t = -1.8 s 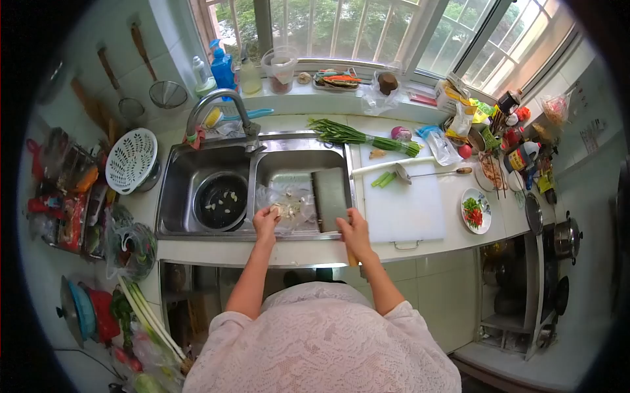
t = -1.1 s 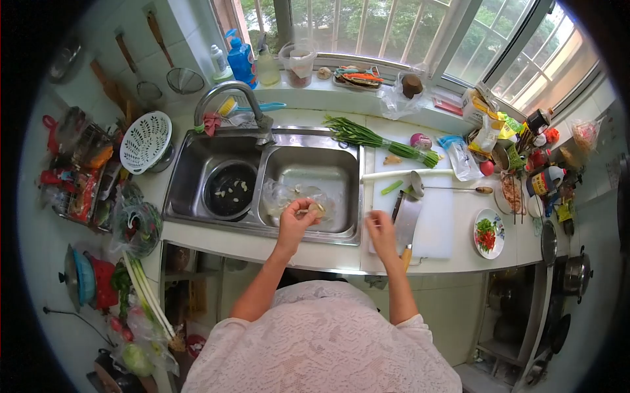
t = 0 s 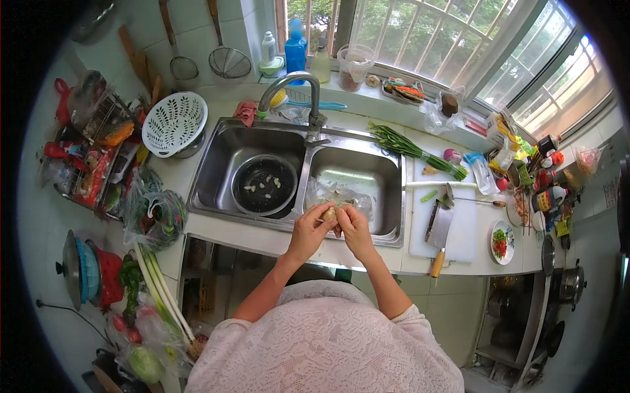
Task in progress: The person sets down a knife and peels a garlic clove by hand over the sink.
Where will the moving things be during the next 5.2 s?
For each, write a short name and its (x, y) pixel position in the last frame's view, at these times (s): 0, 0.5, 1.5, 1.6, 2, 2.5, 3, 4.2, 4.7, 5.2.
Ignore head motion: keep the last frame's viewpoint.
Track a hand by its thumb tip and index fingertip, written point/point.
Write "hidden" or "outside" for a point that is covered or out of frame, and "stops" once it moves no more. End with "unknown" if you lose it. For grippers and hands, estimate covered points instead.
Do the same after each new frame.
small cluster of garlic cloves: (330, 214) (298, 196) (300, 206) (298, 207) (287, 208) (292, 205) (297, 202) (316, 196) (320, 200) (329, 205)
left hand: (333, 221)/(332, 204) (292, 195)/(302, 188) (297, 202)/(302, 199) (295, 203)/(300, 200) (282, 205)/(288, 201) unknown
right hand: (338, 210)/(336, 220) (353, 199)/(351, 209) (337, 260)/(337, 257) (329, 253)/(330, 250) (320, 244)/(321, 241) (323, 253)/(321, 250) (339, 205)/(339, 202) (344, 213)/(348, 210) (342, 201)/(343, 195) (341, 208)/(342, 205)

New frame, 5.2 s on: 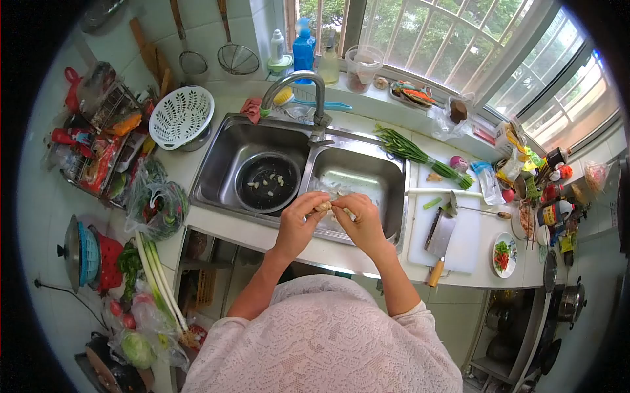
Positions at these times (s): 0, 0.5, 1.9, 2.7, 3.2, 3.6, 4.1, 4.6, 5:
small cluster of garlic cloves: (324, 206) (330, 210) (335, 204) (319, 202) (311, 205) (314, 208) (315, 205) (319, 206) (323, 207)
garlic clove: hidden hidden hidden (350, 189) (334, 196) (336, 204) (360, 196) (356, 197) (345, 198)
left hand: (325, 212)/(328, 198) (330, 215)/(334, 202) (333, 204)/(338, 198) (315, 190)/(323, 192) (326, 198)/(329, 202) (328, 201)/(330, 203) (328, 201)/(329, 201) (348, 199)/(350, 200) (341, 203)/(341, 200)
right hand: (336, 210)/(337, 207) (342, 210)/(344, 208) (344, 199)/(339, 202) (358, 187)/(346, 187) (339, 198)/(335, 192) (341, 204)/(338, 199) (365, 192)/(357, 192) (355, 200)/(359, 190) (355, 195)/(355, 187)

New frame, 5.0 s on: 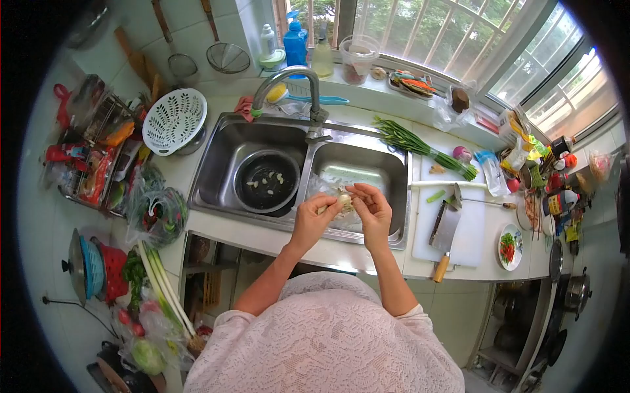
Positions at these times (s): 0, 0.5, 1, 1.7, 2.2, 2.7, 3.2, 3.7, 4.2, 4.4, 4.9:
garlic clove: (345, 199) (332, 203) stops
right hand: (355, 197)/(355, 188) (342, 208)/(344, 203) (345, 211)/(347, 207) (347, 207)/(349, 205) (344, 207)/(350, 204) (352, 205)/(357, 205) (342, 207)/(348, 202) (342, 211)/(347, 209) (345, 210)/(350, 207) stops

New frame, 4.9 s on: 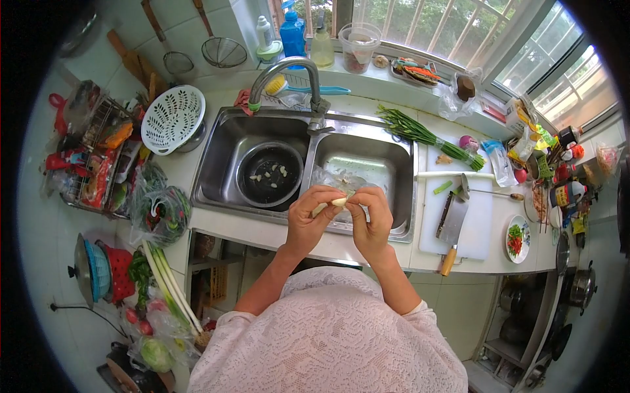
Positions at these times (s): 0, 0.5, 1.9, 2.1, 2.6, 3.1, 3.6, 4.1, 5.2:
small cluster of garlic cloves: (319, 209) (318, 205) (318, 205) (318, 206) (321, 208) (317, 211) (313, 214) (316, 223) (327, 226)
left hand: (341, 207)/(342, 197) (340, 202)/(340, 192) (341, 201)/(340, 192) (341, 201)/(340, 190) (345, 203)/(341, 195) (343, 205)/(341, 197) (337, 206)/(337, 203) (339, 213)/(341, 214) (334, 202)/(342, 207)
right hand: (348, 203)/(353, 199) (347, 202)/(351, 200) (358, 196)/(360, 195) (355, 193)/(356, 189) (349, 193)/(352, 198) (343, 191)/(348, 209) (351, 200)/(350, 204) (345, 214)/(351, 211) (351, 208)/(357, 208)

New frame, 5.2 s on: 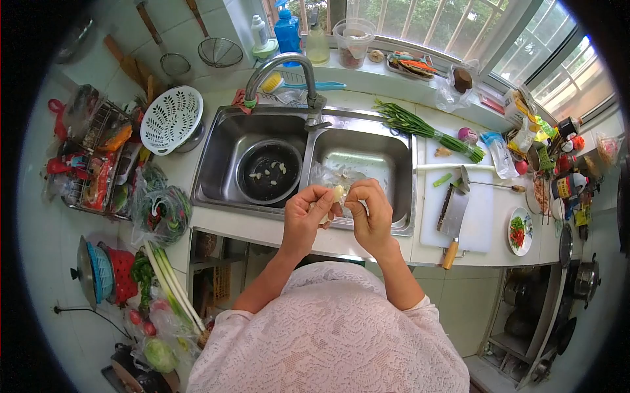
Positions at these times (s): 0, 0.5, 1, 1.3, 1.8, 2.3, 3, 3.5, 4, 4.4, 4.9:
small cluster of garlic cloves: (323, 218) (311, 211) (312, 219) (280, 204) (281, 202) (331, 208) (330, 194) (345, 196) (347, 208) (329, 198) (337, 220)
garlic clove: (338, 194) (323, 188) hidden hidden hidden hidden hidden hidden hidden hidden hidden
garlic clove: hidden hidden hidden hidden hidden hidden hidden hidden hidden (365, 193) (350, 203)
left hand: (330, 194)/(337, 198) (313, 186)/(328, 192) (308, 193)/(321, 202) (259, 193)/(281, 192) (287, 202)/(284, 188) (332, 213)/(332, 200) (327, 193)/(330, 193) (338, 192)/(343, 196) (340, 198)/(348, 206) (321, 188)/(331, 193) (343, 197)/(354, 202)
right hand: (347, 199)/(352, 198) (359, 182)/(362, 176) (321, 196)/(317, 197) (299, 183)/(300, 186) (289, 195)/(286, 189) (339, 195)/(339, 198) (344, 194)/(353, 189) (344, 203)/(351, 193) (351, 206)/(354, 195) (364, 194)/(364, 187) (358, 203)/(356, 196)

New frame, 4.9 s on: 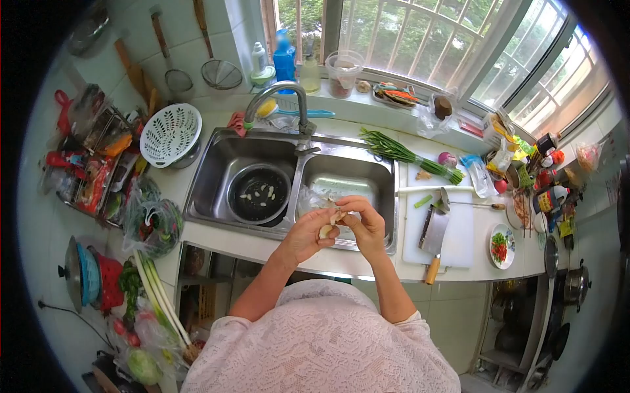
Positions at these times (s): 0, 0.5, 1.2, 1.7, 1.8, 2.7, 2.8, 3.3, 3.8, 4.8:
small cluster of garlic cloves: (325, 231) (315, 221) hidden hidden hidden hidden hidden hidden hidden hidden
garlic clove: (337, 216) (336, 214) (334, 220) (336, 214) (336, 216) (323, 205) (324, 204) (329, 204) (307, 194) hidden
left hand: (331, 210)/(340, 215) (335, 218)/(333, 211) (327, 216)/(334, 220) (336, 217)/(337, 207) (333, 216)/(338, 209) (321, 208)/(324, 198) (322, 208)/(326, 200) (329, 209)/(329, 201) (302, 190)/(315, 191) (319, 213)/(322, 213)
right hand: (344, 216)/(342, 210) (341, 218)/(339, 214) (341, 222)/(340, 220) (344, 220)/(343, 219) (342, 220)/(342, 218) (330, 207)/(330, 202) (331, 207)/(331, 203) (330, 208)/(336, 205) (331, 206)/(333, 204) (326, 213)/(330, 208)

